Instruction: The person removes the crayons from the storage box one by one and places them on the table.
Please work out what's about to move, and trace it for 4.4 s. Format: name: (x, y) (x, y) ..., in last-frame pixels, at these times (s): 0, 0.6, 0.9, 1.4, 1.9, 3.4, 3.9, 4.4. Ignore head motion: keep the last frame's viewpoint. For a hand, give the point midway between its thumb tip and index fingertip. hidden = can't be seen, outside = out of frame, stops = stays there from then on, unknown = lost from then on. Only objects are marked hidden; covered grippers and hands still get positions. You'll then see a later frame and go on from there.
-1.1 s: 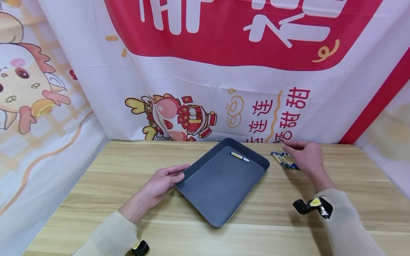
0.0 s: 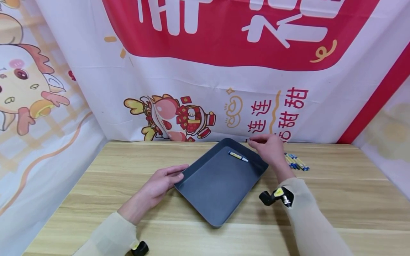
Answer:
blue crayon with yellow wrapper: (238, 156) (238, 156) (238, 156) (235, 156) (230, 158) (239, 148) (255, 144) (282, 143)
right hand: (246, 140) (236, 144) (235, 148) (232, 151) (227, 156) (236, 147) (252, 143) (278, 142)

